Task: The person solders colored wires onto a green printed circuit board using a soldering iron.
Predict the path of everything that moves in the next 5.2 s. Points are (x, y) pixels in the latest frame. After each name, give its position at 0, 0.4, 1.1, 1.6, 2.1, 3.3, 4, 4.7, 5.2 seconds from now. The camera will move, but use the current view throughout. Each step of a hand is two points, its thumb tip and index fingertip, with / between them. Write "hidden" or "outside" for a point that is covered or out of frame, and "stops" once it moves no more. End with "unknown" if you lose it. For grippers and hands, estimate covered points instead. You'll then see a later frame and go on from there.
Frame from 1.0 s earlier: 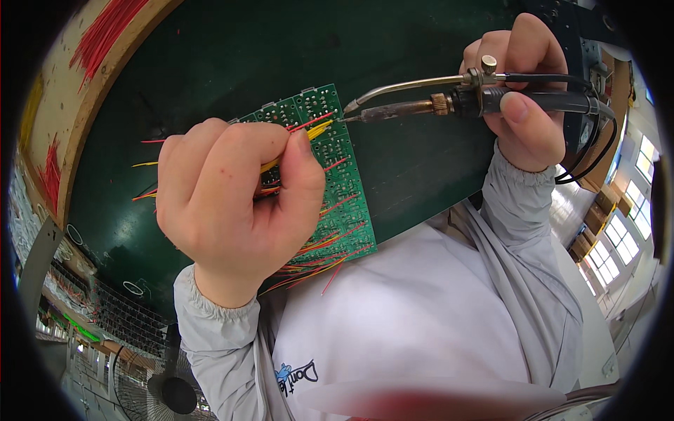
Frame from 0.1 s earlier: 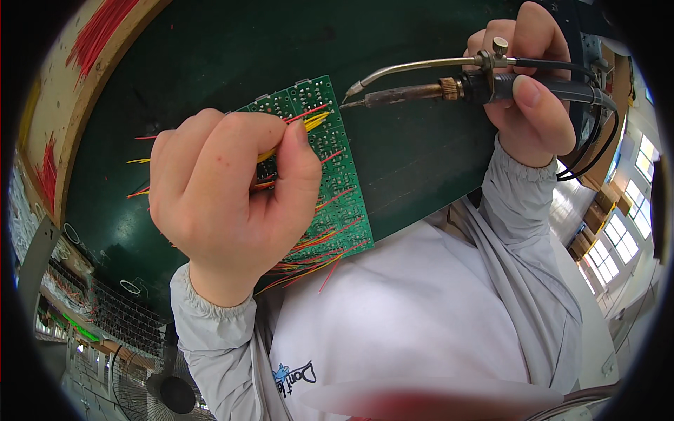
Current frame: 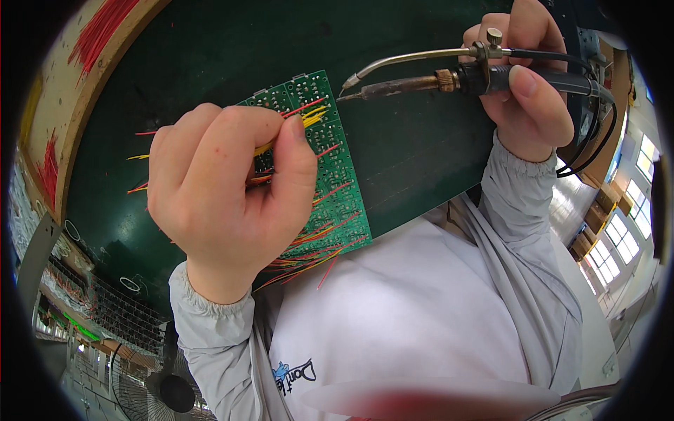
soldering iron with solder feed tube: (471, 79) (483, 87) (471, 84) (467, 77) (465, 76) (480, 98) (464, 121) (454, 118) (470, 107)
bunch of yellow wires: (265, 148) (182, 155) (266, 155) (284, 149) (287, 148) (90, 258) (292, 185) stops
left hand: (281, 117)/(274, 135) (186, 138)/(169, 154) (291, 124)/(272, 134) (306, 122)/(293, 136) (310, 119)/(295, 134) (85, 235)/(88, 233) (313, 159)/(297, 173) stops
right hand: (517, 87)/(529, 60) (527, 94)/(535, 70) (512, 83)/(525, 54) (516, 84)/(526, 54) (506, 79)/(520, 55) (531, 105)/(536, 76) (510, 124)/(526, 95) (495, 126)/(508, 99) (513, 115)/(519, 93)

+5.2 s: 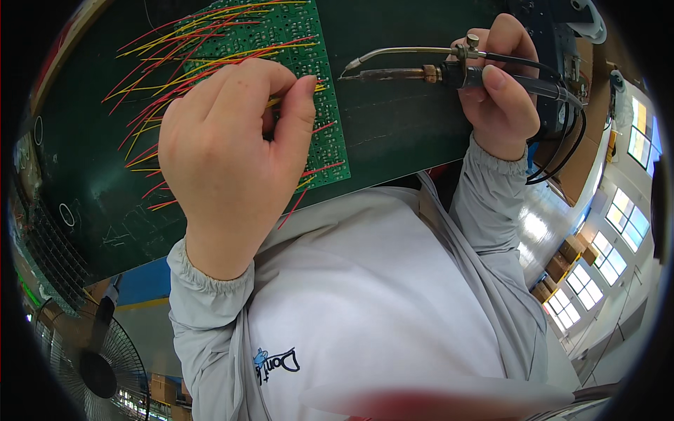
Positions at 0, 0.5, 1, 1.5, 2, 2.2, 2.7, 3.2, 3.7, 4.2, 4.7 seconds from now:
soldering iron with solder feed tube: (454, 74) (461, 82) (454, 108) (444, 111) (443, 109) (445, 110) (453, 106) (455, 144) (439, 147) (433, 149) (430, 150)
bunch of yellow wires: (274, 102) (254, 78) (295, 142) (278, 133) (278, 134) (276, 134) (278, 129) (286, 187) (291, 174) (288, 177) (287, 178)
left hand: (305, 79)/(283, 90) (284, 55)/(258, 54) (313, 122)/(296, 132) (302, 106)/(287, 116) (303, 106)/(289, 118) (302, 107)/(287, 119) (305, 103)/(288, 112) (303, 160)/(289, 167) (305, 150)/(299, 158) stops
right hand: (492, 77)/(498, 69) (498, 89)/(510, 76) (490, 112)/(498, 97) (480, 123)/(492, 96) (477, 123)/(492, 97) (481, 126)/(495, 97) (484, 113)/(501, 91) (492, 154)/(500, 129) (476, 161)/(485, 132) (463, 170)/(479, 135) (460, 168)/(476, 135)

